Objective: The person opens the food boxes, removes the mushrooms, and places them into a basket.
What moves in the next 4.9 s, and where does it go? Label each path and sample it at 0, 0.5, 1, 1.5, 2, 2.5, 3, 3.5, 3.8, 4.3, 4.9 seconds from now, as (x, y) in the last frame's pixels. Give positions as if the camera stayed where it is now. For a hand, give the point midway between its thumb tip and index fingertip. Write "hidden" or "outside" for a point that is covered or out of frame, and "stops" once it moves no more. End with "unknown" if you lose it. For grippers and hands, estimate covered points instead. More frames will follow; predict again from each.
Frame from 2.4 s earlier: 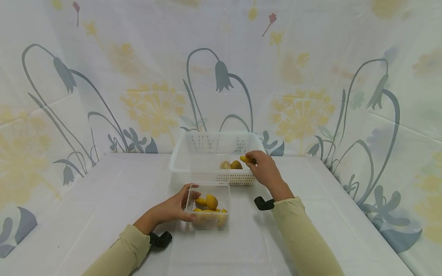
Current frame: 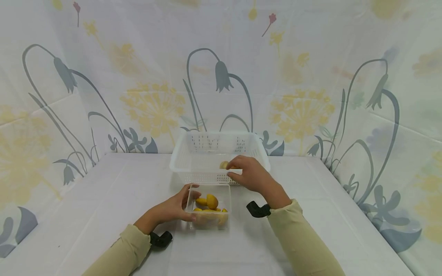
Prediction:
yellow mushroom with tapered stem: (209, 202) (209, 202) (209, 202) (209, 202) (209, 202) (207, 201) (208, 201) (208, 198) (209, 197) (212, 194) (218, 188)
right hand: (229, 172) (221, 182) (214, 191) (209, 196) (209, 199) (209, 203) (209, 202) (211, 198) (213, 197) (216, 194) (222, 187)

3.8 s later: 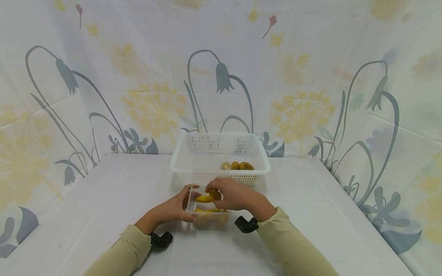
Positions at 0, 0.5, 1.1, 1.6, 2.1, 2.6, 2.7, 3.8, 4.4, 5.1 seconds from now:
yellow mushroom with tapered stem: (209, 198) (212, 195) (219, 189) (222, 184) (227, 179) (231, 170) (231, 170) (235, 159) (235, 151) (236, 150)
right hand: (213, 197) (216, 195) (222, 188) (228, 182) (231, 178) (237, 170) (238, 169) (240, 160) (243, 153) (243, 154)

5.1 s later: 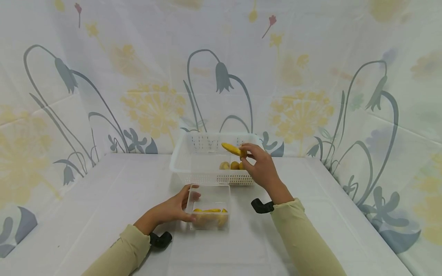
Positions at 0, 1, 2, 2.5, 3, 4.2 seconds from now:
yellow mushroom with tapered stem: (235, 150) (227, 161) (228, 165) stops
right hand: (242, 154) (234, 161) (234, 166) (234, 166) (232, 167) (216, 190)

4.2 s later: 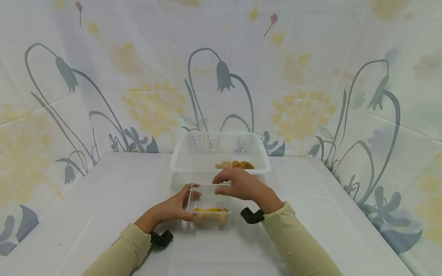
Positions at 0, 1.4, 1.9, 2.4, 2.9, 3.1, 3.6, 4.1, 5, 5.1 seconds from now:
yellow mushroom with flat cap: (218, 214) (218, 214) (214, 211) (212, 207) (216, 202) (217, 201) (217, 198) (217, 191) (225, 176) (226, 174)
right hand: (216, 189) (212, 207) (211, 206) (209, 202) (214, 198) (215, 196) (218, 191) (222, 185) (231, 170) (233, 168)

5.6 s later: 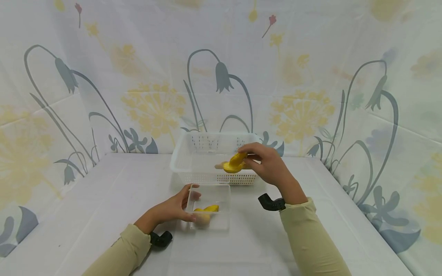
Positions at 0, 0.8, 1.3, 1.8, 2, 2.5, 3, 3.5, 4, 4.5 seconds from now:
yellow mushroom with flat cap: (235, 163) (247, 156) (249, 155) (248, 156) (246, 155) (246, 155) (248, 156) (237, 157) stops
right hand: (243, 157) (256, 150) (258, 150) (256, 152) (255, 153) (256, 155) (253, 158) (250, 160) (246, 162) (241, 163)

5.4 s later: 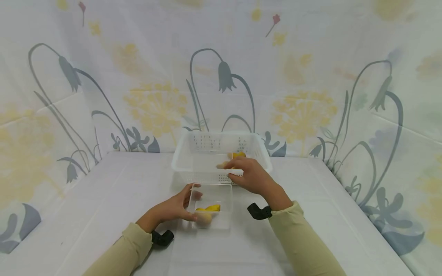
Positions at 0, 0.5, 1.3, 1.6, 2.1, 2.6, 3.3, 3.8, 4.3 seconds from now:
yellow mushroom with round cap: (207, 213) (207, 213) (207, 213) (207, 213) (205, 213) (204, 211) (205, 200) (207, 191) (209, 176)
right hand: (228, 173) (214, 186) (209, 203) (208, 206) (209, 208) (210, 207) (211, 198) (214, 190) (218, 178)

